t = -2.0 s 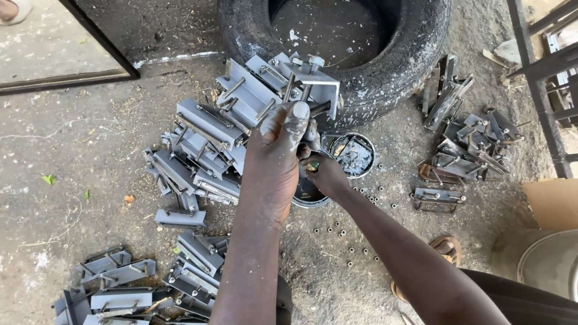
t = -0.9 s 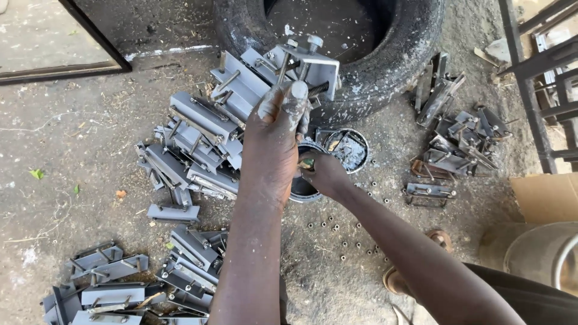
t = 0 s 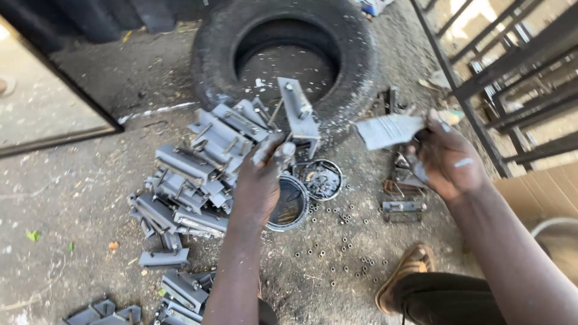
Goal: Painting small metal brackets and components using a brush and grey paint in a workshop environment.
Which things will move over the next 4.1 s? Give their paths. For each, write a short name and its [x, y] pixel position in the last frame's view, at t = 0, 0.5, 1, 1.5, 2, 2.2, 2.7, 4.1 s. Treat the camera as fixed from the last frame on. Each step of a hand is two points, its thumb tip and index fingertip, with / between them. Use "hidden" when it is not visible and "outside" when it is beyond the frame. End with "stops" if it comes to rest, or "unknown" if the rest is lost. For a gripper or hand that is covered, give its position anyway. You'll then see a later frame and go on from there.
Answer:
paintbrush with green-tipped handle: [402, 129] [407, 136] [397, 135] [414, 125] [436, 124] [421, 123] [429, 105] [356, 155]
grey angle bracket with bolts: [298, 117] [333, 114] [332, 109] [331, 121] [328, 144] [330, 144] [316, 147] [309, 164]
left hand: [288, 149]/[287, 135] [322, 164]/[322, 152] [321, 158]/[322, 147] [312, 160]/[319, 149] [298, 171]/[302, 160] [301, 171]/[304, 152] [297, 163]/[299, 155] [311, 175]/[309, 188]
right hand: [431, 120]/[424, 125] [439, 124]/[429, 123] [432, 123]/[422, 119] [442, 115]/[434, 111] [467, 106]/[462, 112] [446, 108]/[444, 114] [451, 103]/[449, 98] [356, 159]/[356, 149]

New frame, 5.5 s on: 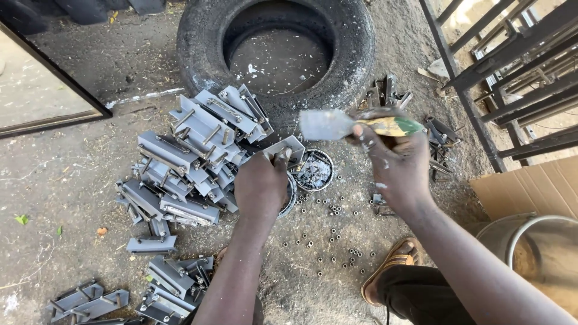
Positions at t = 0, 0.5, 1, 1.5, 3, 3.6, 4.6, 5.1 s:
paintbrush with green-tipped handle: [354, 125] [359, 126] [363, 122] [326, 154] [361, 124] [368, 125] [337, 154] hidden
grey angle bracket with bolts: [283, 151] [282, 147] [281, 154] [285, 159] [285, 153] [282, 143] [309, 147] [264, 206]
left hand: [284, 164]/[278, 170] [281, 158]/[277, 164] [283, 164]/[277, 164] [288, 167]/[281, 169] [287, 159]/[279, 164] [274, 152]/[278, 161] [264, 143]/[254, 151] [283, 144]/[290, 156]
right hand: [355, 131]/[360, 123] [364, 125]/[362, 124] [367, 124]/[370, 115] [328, 157]/[328, 150] [363, 125]/[363, 121] [373, 123]/[371, 120] [322, 178]/[327, 138] [280, 226]/[287, 203]

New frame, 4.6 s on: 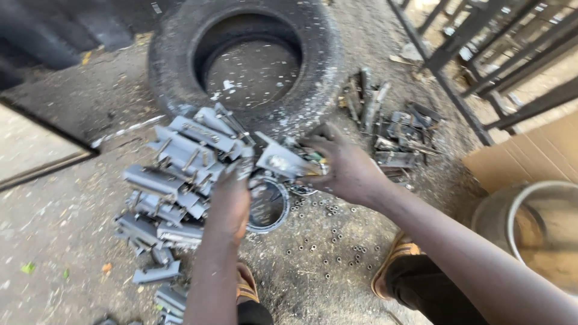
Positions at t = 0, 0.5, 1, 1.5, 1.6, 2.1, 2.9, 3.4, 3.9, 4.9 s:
paintbrush with green-tipped handle: [312, 161] hidden hidden hidden hidden [364, 230] [360, 208] [337, 261] [397, 242] [383, 237]
grey angle bracket with bolts: [284, 159] [262, 218] [146, 237] [144, 252] stops
rusty angle bracket: hidden hidden hidden [385, 171] [385, 171] [385, 171] [383, 179] [341, 191] [346, 188] [324, 167]
U-shaped metal bolt clamp: hidden hidden hidden hidden hidden hidden hidden [343, 215] [345, 192] [354, 184]
left hand: [239, 162]/[235, 169] [256, 161]/[265, 171] [232, 170]/[233, 162] [247, 156]/[257, 160] [285, 163]/[286, 163] [348, 186]/[342, 183] [331, 189]/[327, 182] [345, 169]/[337, 199] [341, 168]/[342, 180] [321, 136]/[307, 138]
right hand: [301, 187]/[300, 147] [275, 238]/[279, 213] [152, 263]/[167, 254] [260, 219]/[262, 221] [305, 209]/[305, 212] [381, 198]/[378, 202] [379, 177]/[373, 183] [350, 216]/[340, 222] [349, 190]/[359, 182] [386, 162]/[377, 168]

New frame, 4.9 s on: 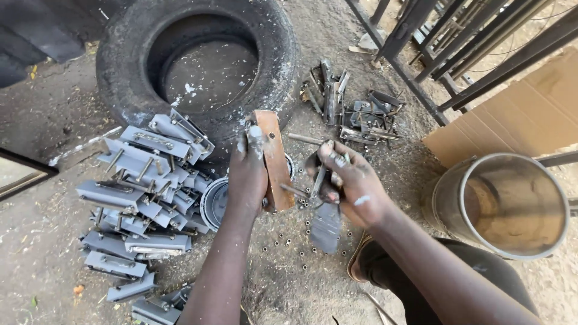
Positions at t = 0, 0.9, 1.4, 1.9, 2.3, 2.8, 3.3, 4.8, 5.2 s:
paintbrush with green-tipped handle: [326, 219] [313, 200] [307, 192] [326, 216] [316, 216] [283, 220] [228, 202] [255, 169] [285, 148]
rusty angle bracket: [273, 160] [296, 164] [249, 164] [282, 187] [289, 170] [149, 173] [87, 166] [170, 145] [219, 151]
U-shaped metal bolt clamp: [314, 173] [287, 158] [308, 172] [294, 225] [283, 267] stops
U-shaped metal bolt clamp: hidden [307, 161] [309, 160] [311, 160] [312, 160] hidden hidden [301, 206] [301, 206]
left hand: [258, 130]/[252, 133] [298, 162]/[299, 151] [236, 153]/[228, 148] [269, 162]/[276, 164] [272, 171]/[273, 182] [116, 190]/[142, 198] [38, 193]/[69, 173] [150, 165]/[158, 156] [201, 170]/[207, 167]
right hand: [322, 149]/[316, 155] [295, 180]/[312, 163] [302, 189]/[306, 188] [287, 168]/[288, 163] [309, 157]/[304, 157] [282, 190]/[285, 192] [224, 199]/[226, 193] [273, 154]/[272, 147] [305, 139]/[307, 133]

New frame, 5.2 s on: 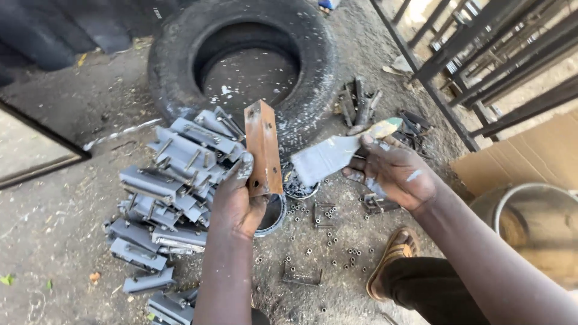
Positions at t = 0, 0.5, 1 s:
paintbrush with green-tipped handle: [339, 151] [401, 113] [400, 113]
rusty angle bracket: [264, 149] [324, 167] [318, 168]
left hand: [248, 165]/[253, 163] [305, 171]/[310, 172] [302, 170]/[305, 170]
right hand: [360, 143]/[364, 137] [410, 115]/[406, 108] [404, 124]/[403, 116]

